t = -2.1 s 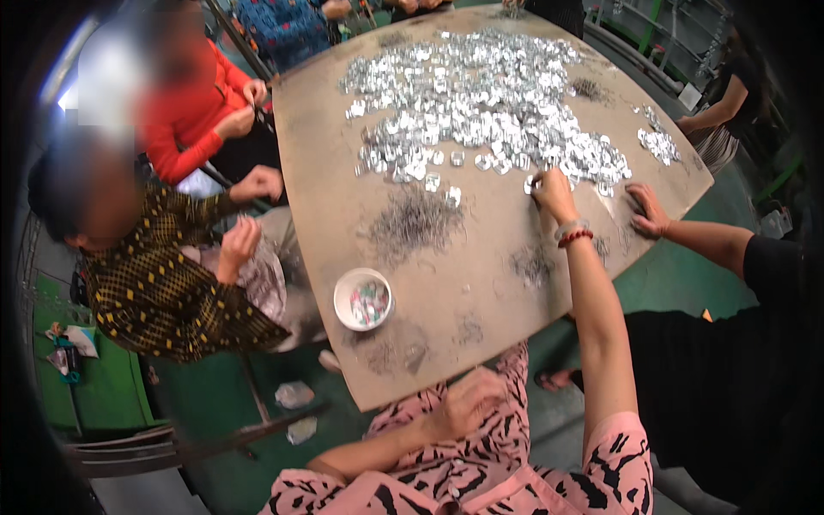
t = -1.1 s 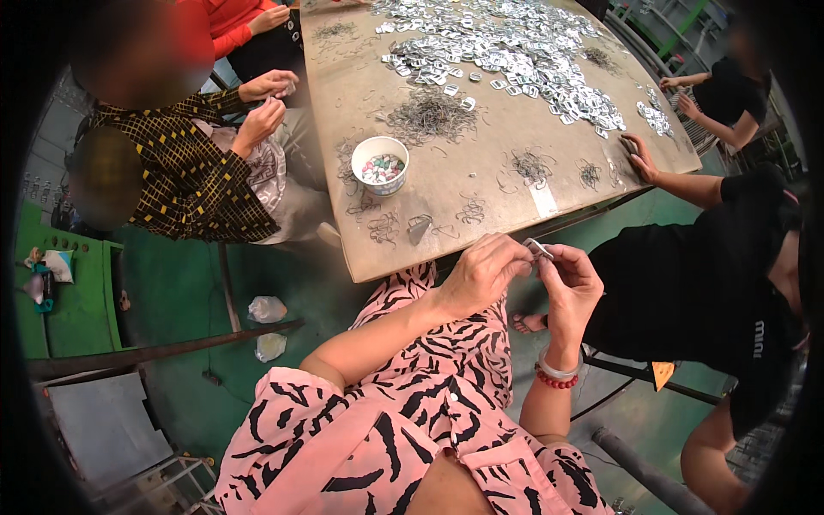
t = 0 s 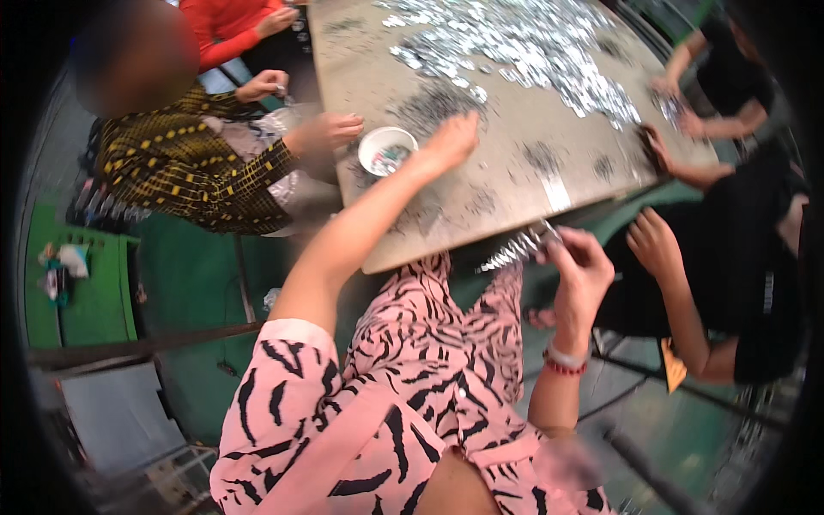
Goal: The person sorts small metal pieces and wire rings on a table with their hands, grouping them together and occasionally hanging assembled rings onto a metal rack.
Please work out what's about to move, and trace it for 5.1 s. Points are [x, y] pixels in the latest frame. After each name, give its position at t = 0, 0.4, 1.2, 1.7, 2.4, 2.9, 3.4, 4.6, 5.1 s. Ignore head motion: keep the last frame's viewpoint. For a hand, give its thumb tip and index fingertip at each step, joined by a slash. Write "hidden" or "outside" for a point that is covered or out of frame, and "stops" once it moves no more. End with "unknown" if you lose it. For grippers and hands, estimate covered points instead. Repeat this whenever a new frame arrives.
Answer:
long chain of silver buckles and wire hooks: [518, 247] [522, 257] [548, 230] hidden hidden [539, 216] [520, 255] [563, 248] [636, 205]
left hand: [471, 133]/[469, 125] [539, 223]/[539, 216] [541, 224]/[545, 217] [519, 249]/[520, 244] [506, 249]/[509, 240] [530, 234]/[529, 227] [517, 242]/[518, 226] [560, 161]/[561, 152] [642, 180]/[644, 170]
right hand: [552, 244]/[557, 234] [553, 240]/[556, 231] [553, 237]/[555, 231] [532, 95]/[526, 72] [537, 93]/[534, 82] [548, 223]/[552, 202] [552, 246]/[555, 233] [585, 212]/[589, 198] [644, 225]/[647, 213]

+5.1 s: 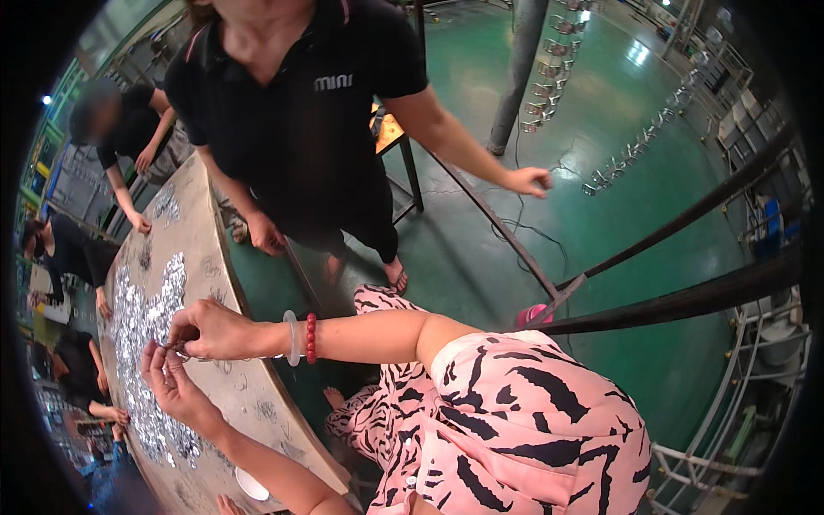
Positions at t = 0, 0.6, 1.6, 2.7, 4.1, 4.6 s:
long chain of silver buckles and wire hooks: [183, 350] [337, 159] hidden hidden hidden hidden
left hand: [166, 352]/[164, 344] [245, 296]/[250, 287] [297, 354]/[293, 342] [221, 402]/[217, 398] [238, 388]/[231, 390] [229, 411]/[228, 414]
right hand: [188, 346]/[181, 343] outside outside [233, 217]/[222, 215] [216, 397]/[210, 400] [198, 409]/[195, 406]

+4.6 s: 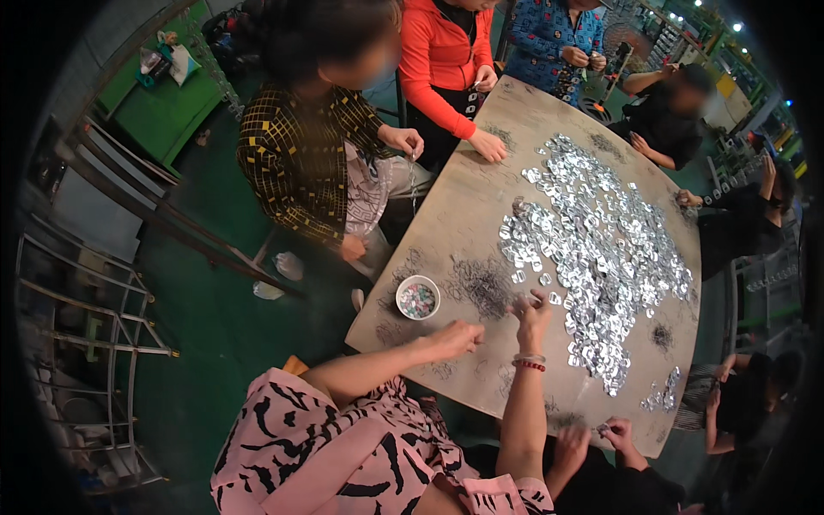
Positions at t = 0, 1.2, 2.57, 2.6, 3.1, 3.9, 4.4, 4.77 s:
short chain of silver buckles and wire hooks: hidden [511, 312] [520, 373] [520, 375] [530, 370] [558, 358] [567, 356] [568, 363]
left hand: [478, 347]/[479, 338] [503, 313]/[502, 308] [521, 367]/[518, 362] [520, 367]/[518, 362] [530, 364]/[529, 360] [541, 370]/[542, 362] [511, 310]/[511, 307] [517, 302]/[525, 297]
right hand: [520, 295]/[527, 289] [509, 316]/[514, 310] [568, 352]/[580, 348] [568, 352]/[581, 347] [568, 345]/[581, 342] [566, 368]/[570, 362] [582, 364]/[588, 357] [579, 370]/[588, 361]

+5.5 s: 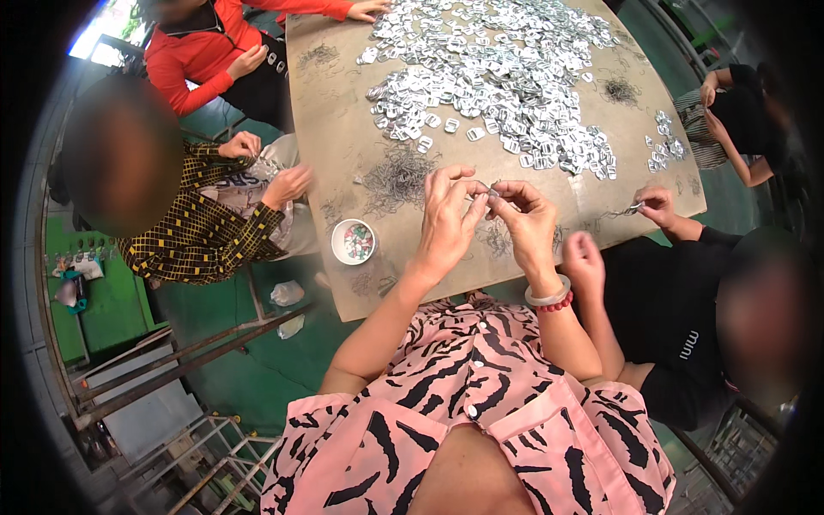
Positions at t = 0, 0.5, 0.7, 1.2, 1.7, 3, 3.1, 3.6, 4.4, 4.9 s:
short chain of silver buckles and wire hooks: [492, 196] [485, 198] [486, 216] [514, 187] [501, 189] [476, 175] [474, 172] [472, 171] [466, 189] [462, 218]
left hand: [483, 198]/[480, 191] [478, 200]/[476, 193] [477, 218]/[474, 212] [508, 210]/[506, 203] [485, 204]/[481, 187] [470, 181]/[465, 172] [468, 182]/[464, 173] [468, 177]/[464, 170] [449, 189]/[448, 184] [455, 214]/[452, 210]
right hand: [492, 197]/[494, 188] [543, 167]/[540, 155] [548, 171]/[542, 159] [524, 185]/[522, 160] [523, 183]/[522, 169] [482, 183]/[482, 170] [481, 182]/[483, 171] [478, 181]/[482, 174] [529, 144]/[524, 144] [524, 162]/[527, 158]

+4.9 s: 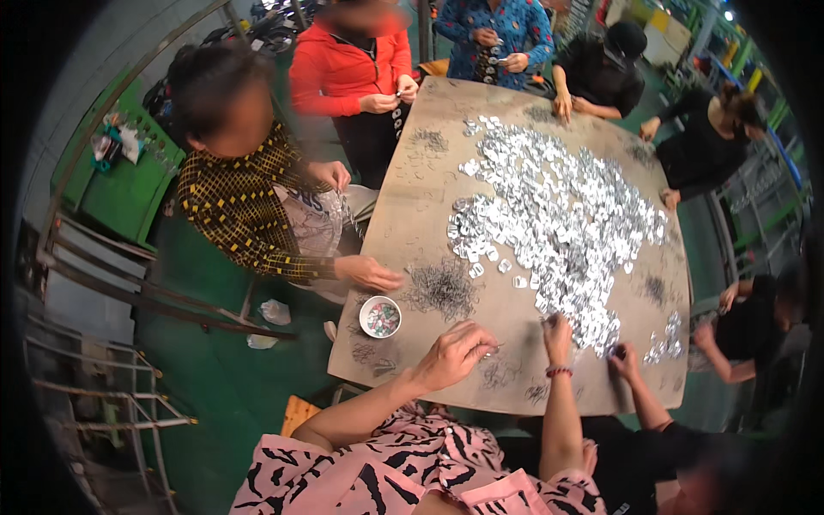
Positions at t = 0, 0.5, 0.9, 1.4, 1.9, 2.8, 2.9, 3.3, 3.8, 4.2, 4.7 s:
short chain of silver buckles and wire hooks: [491, 351] [534, 343] [542, 342] [534, 348] [532, 349] [537, 368] [527, 361] [531, 368] [548, 363] [538, 359] [537, 344]
left hand: [486, 346]/[487, 342] [514, 351]/[512, 345] [517, 354]/[516, 348] [513, 357]/[511, 353] [513, 368]/[512, 362] [516, 371]/[513, 367] [512, 376]/[508, 371] [515, 380]/[513, 376] [470, 320]/[460, 314] [450, 324]/[451, 319] [450, 285]/[449, 281]
right hand: [545, 322]/[549, 320] [548, 329]/[554, 324] [557, 339]/[562, 333] [551, 346]/[558, 343] [545, 352]/[553, 349] [549, 365]/[555, 356] [542, 367]/[548, 358] [541, 376]/[548, 370] [562, 375]/[569, 370] [563, 364]/[570, 360] [552, 351]/[557, 346]

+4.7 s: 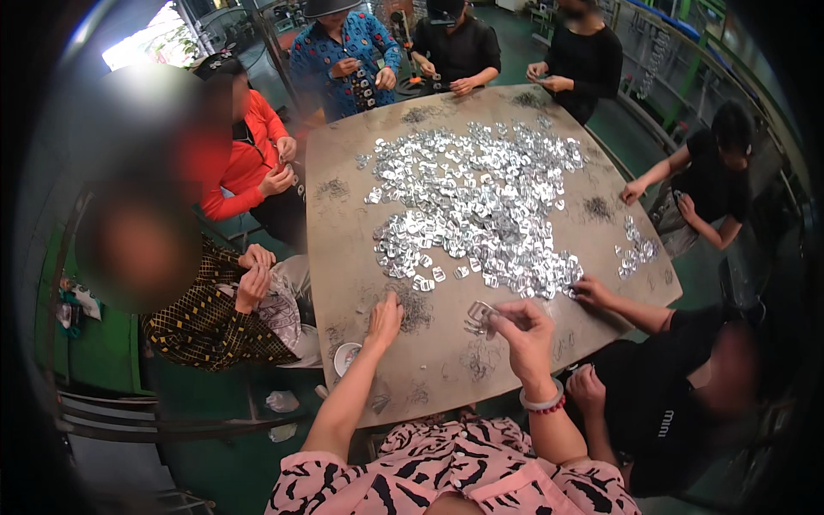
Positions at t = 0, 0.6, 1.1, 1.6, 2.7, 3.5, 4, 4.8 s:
short chain of silver buckles and wire hooks: [478, 318] [459, 322] [448, 318] [432, 331] [485, 283] [482, 300] [494, 313] [519, 319]
left hand: [400, 305]/[397, 302] [439, 307]/[439, 303] [434, 312]/[436, 305] [416, 327]/[411, 320] [477, 268]/[471, 265] [416, 315]/[412, 309] [409, 270]/[409, 273] [382, 410]/[382, 408]
right hand: [495, 317]/[499, 310] [470, 325]/[472, 315] [462, 315]/[460, 305] [528, 297]/[530, 285] [496, 254]/[490, 236] [515, 288]/[520, 266] [526, 302]/[527, 281] [559, 280]/[558, 255]

